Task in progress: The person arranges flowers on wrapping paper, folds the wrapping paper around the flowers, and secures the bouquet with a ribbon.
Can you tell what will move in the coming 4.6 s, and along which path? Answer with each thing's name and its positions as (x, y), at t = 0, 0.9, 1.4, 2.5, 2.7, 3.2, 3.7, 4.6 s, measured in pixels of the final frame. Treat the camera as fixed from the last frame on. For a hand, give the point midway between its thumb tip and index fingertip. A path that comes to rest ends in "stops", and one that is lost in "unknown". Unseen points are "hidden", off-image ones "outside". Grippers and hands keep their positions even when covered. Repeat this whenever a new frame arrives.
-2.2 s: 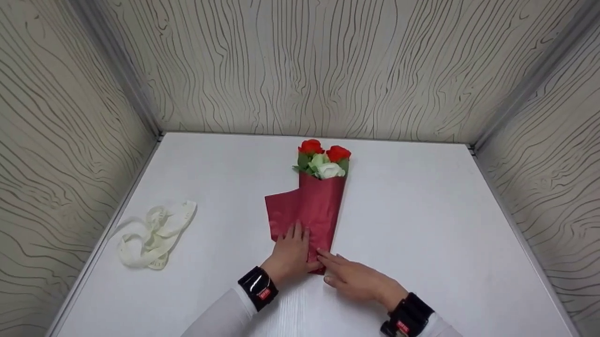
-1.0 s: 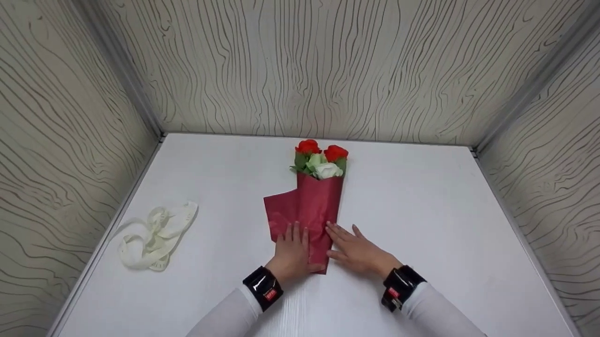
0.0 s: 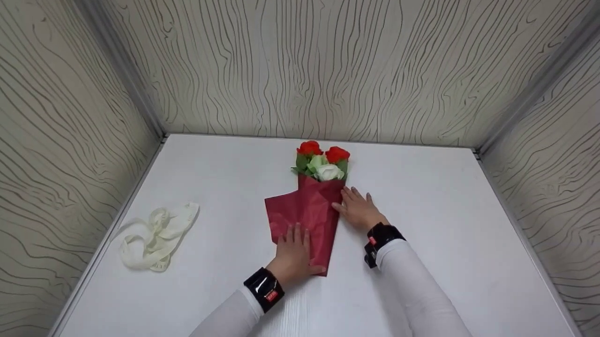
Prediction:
right hand: (345, 206) (342, 240) (335, 282) (341, 230) (340, 222) (341, 206) (342, 202) (322, 258)

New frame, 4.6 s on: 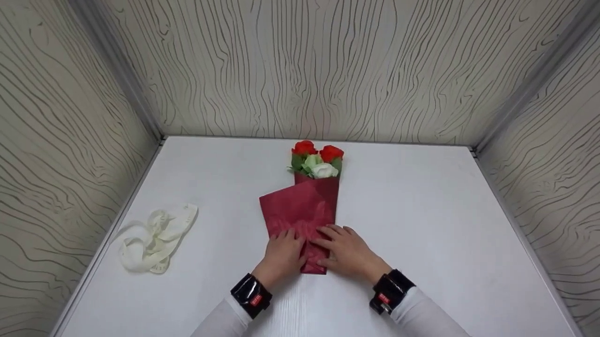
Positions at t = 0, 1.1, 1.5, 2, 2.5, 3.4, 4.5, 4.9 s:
rose bouquet wrapped in red paper: (312, 207) (329, 187) (329, 185) (327, 184) (328, 185) (327, 190) (327, 195) (327, 196)
right hand: (321, 257) (330, 232) (326, 237) (324, 238) (326, 235) (323, 245) (330, 203) (338, 199)

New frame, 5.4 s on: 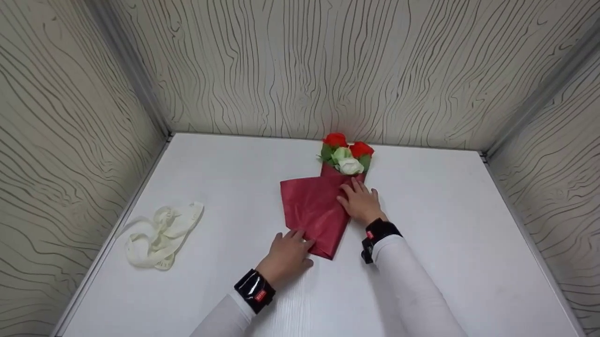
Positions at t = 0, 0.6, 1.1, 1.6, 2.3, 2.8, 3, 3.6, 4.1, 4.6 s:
rose bouquet wrapped in red paper: (334, 198) (332, 206) (332, 206) (331, 206) (331, 206) (331, 203) (331, 203) (331, 201) (338, 187) (339, 186)
left hand: (321, 259) (319, 255) (319, 254) (320, 255) (320, 255) (320, 249) (319, 247) (310, 253) (308, 250) (305, 248)
right hand: (346, 200) (357, 201) (360, 201) (347, 200) (346, 196) (336, 220) (331, 232) (318, 250) (320, 231) (318, 231)

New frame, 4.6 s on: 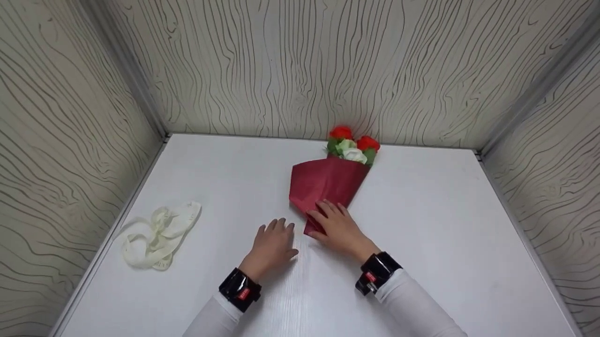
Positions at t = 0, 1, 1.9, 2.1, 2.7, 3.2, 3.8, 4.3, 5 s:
cream ribbon: (161, 235) (160, 234) (206, 234) (217, 232) (261, 242) (289, 223) (307, 213) (321, 213) (334, 219)
left hand: (302, 246) (192, 243) (244, 249) (264, 249) (299, 252) (283, 237) (261, 232) (251, 228) (237, 240)
right hand: (315, 230) (355, 226) (337, 235) (323, 242) (311, 258) (348, 231) (402, 213) (437, 209) (490, 212)

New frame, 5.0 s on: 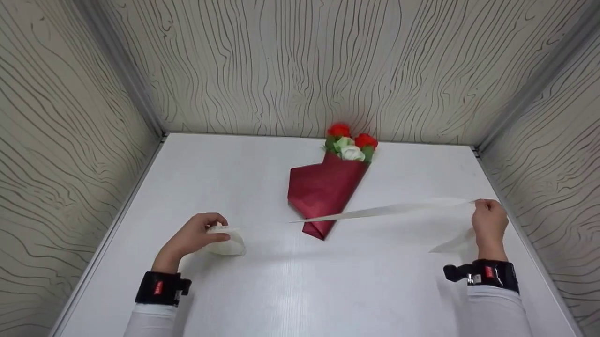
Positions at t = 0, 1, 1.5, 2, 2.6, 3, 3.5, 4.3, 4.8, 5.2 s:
cream ribbon: (333, 217) (333, 223) (331, 229) (328, 232) (329, 211) (328, 213) (321, 205) (321, 198) (322, 228) (321, 243)
left hand: (236, 239) (187, 209) (220, 229) (210, 252) (215, 236) (215, 238) (188, 214) (179, 204) (189, 229) (190, 234)
right hand: (488, 208) (507, 215) (416, 218) (424, 226) (466, 203) (465, 202) (463, 213) (467, 203) (462, 231) (453, 245)

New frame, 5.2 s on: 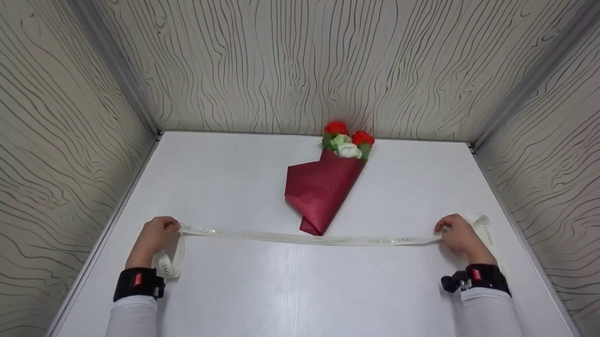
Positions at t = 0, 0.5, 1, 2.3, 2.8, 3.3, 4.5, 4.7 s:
rose bouquet wrapped in red paper: (331, 179) (331, 179) (331, 179) (330, 179) (329, 179) (328, 180) (323, 188) (320, 200)
left hand: (187, 234) (198, 219) (295, 220) (320, 230) (317, 228) (313, 217) (320, 227) (319, 238)
right hand: (449, 242) (427, 226) (359, 220) (336, 216) (333, 213) (331, 212) (340, 223) (339, 232)

